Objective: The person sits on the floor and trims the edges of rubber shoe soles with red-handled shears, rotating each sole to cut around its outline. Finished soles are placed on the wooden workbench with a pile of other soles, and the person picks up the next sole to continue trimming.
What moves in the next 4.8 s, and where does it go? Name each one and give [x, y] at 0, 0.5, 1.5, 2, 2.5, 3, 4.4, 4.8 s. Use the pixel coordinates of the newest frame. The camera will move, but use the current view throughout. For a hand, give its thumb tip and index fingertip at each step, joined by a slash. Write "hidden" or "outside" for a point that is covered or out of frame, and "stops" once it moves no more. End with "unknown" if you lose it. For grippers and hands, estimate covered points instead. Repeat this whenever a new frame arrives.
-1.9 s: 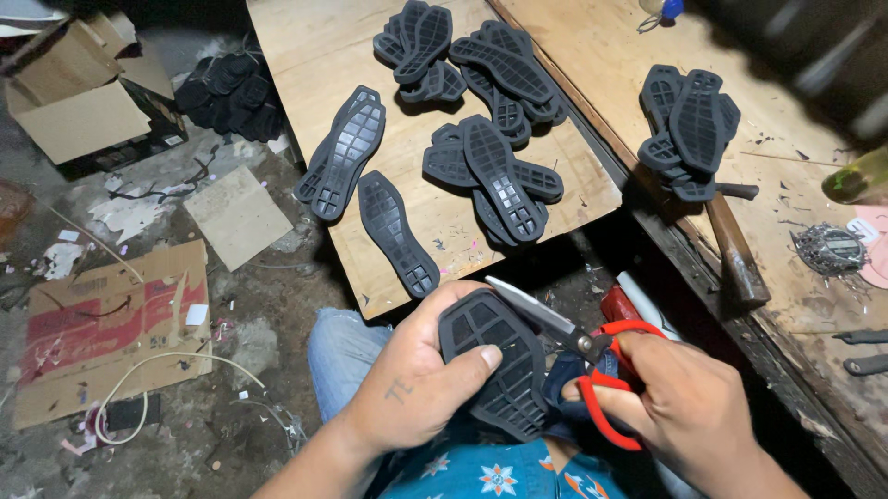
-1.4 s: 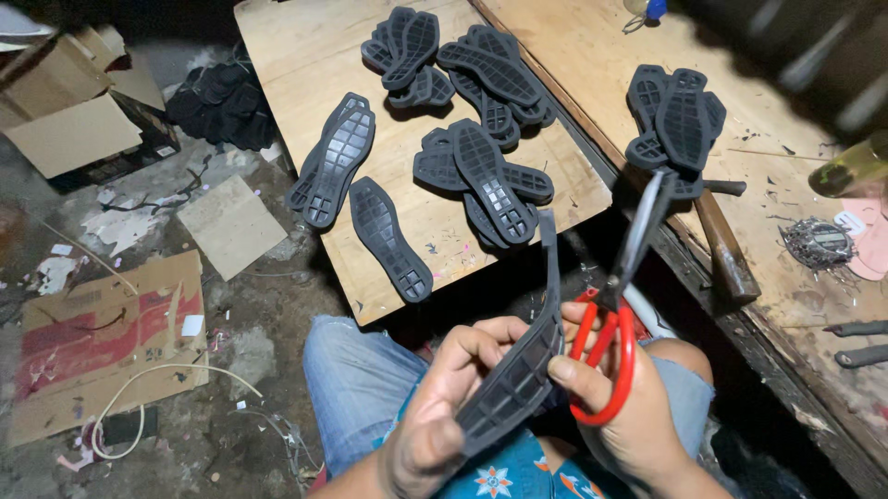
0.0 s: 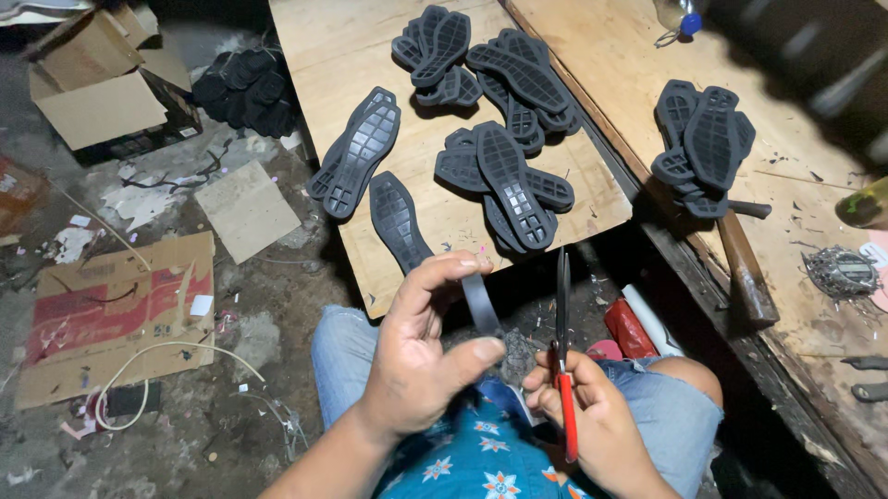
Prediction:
red-handled shears: [563, 360] [593, 356] [631, 378] [635, 382] [639, 385] [642, 389] [583, 384] [574, 375]
black rubber shoe sole: [488, 333] [435, 335] [368, 132] stops
black rubber shoe sole: hidden hidden hidden hidden hidden hidden [479, 335] [464, 319]
left hand: [490, 347]/[467, 265] [385, 271]/[440, 235] [362, 179]/[349, 163] unknown
right hand: [543, 395]/[541, 360] [573, 384]/[569, 359] [612, 396]/[643, 378] unknown

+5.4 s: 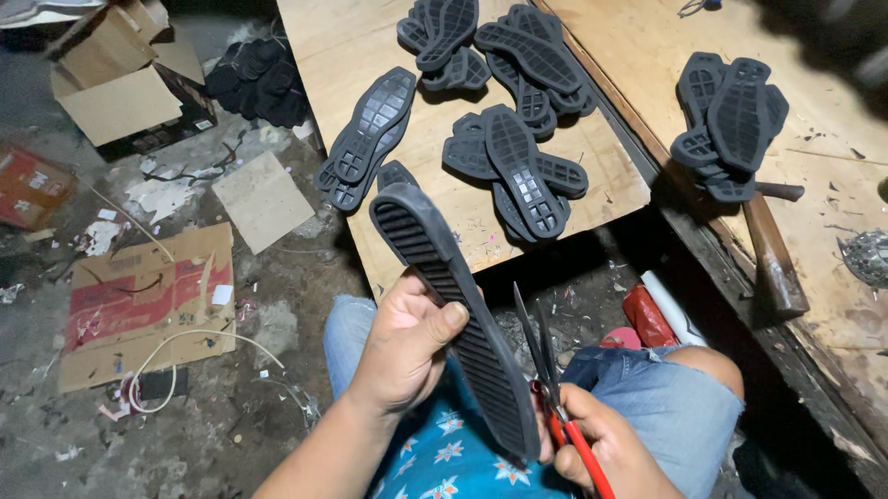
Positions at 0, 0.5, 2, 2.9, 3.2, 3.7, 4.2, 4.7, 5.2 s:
red-handled shears: [554, 399] [572, 400] [567, 391] [565, 388] [563, 390] [564, 399] [586, 452] [574, 435] [561, 429]
black rubber shoe sole: [465, 319] [418, 292] [439, 306] [460, 334] [458, 342] [480, 349] [494, 355] stops
left hand: [458, 312]/[467, 284] [429, 295]/[433, 271] [450, 310]/[451, 294] [463, 325]/[467, 305] [464, 329]/[466, 309] [480, 342]/[488, 318] [489, 343]/[494, 310] [487, 343]/[493, 313] [487, 343]/[500, 316]
right hand: [562, 462]/[531, 404] [568, 462]/[585, 403] [558, 446]/[583, 388] [557, 443]/[581, 390] [550, 445]/[572, 387] [564, 436]/[577, 402] [551, 458]/[531, 408] [551, 468]/[534, 424] [556, 473]/[543, 430]

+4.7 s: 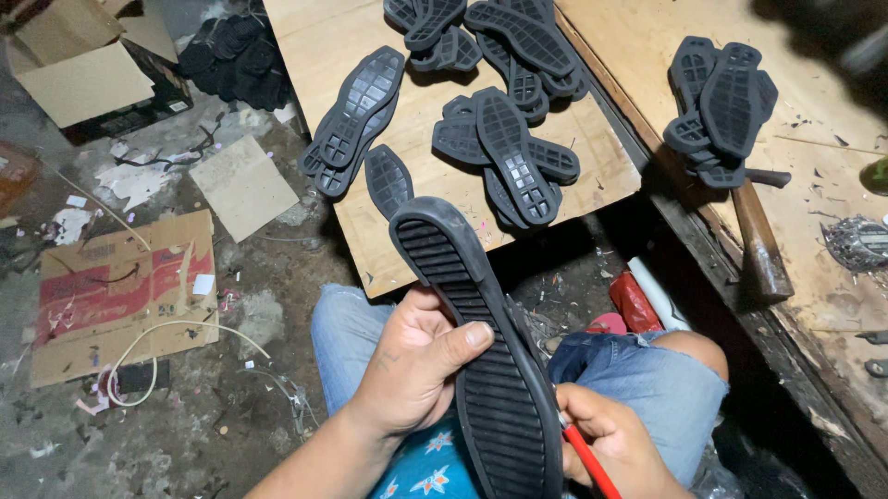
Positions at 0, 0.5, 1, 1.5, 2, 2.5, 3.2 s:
red-handled shears: [565, 420] [552, 414] [562, 420] [552, 374] [554, 379] [556, 378] [557, 371]
black rubber shoe sole: [486, 349] [482, 347] [496, 353] [477, 360] [483, 364] [487, 370] [493, 379]
left hand: [481, 332]/[487, 301] [481, 332]/[494, 304] [479, 339]/[487, 291] [458, 330]/[472, 300] [458, 335]/[454, 298] [464, 344]/[468, 305] [475, 357]/[492, 310]
right hand: [543, 453]/[526, 410] [548, 457]/[534, 415] [546, 447]/[528, 414] [555, 418]/[572, 376] [556, 430]/[582, 388] [564, 423]/[584, 374] [553, 417]/[585, 367]

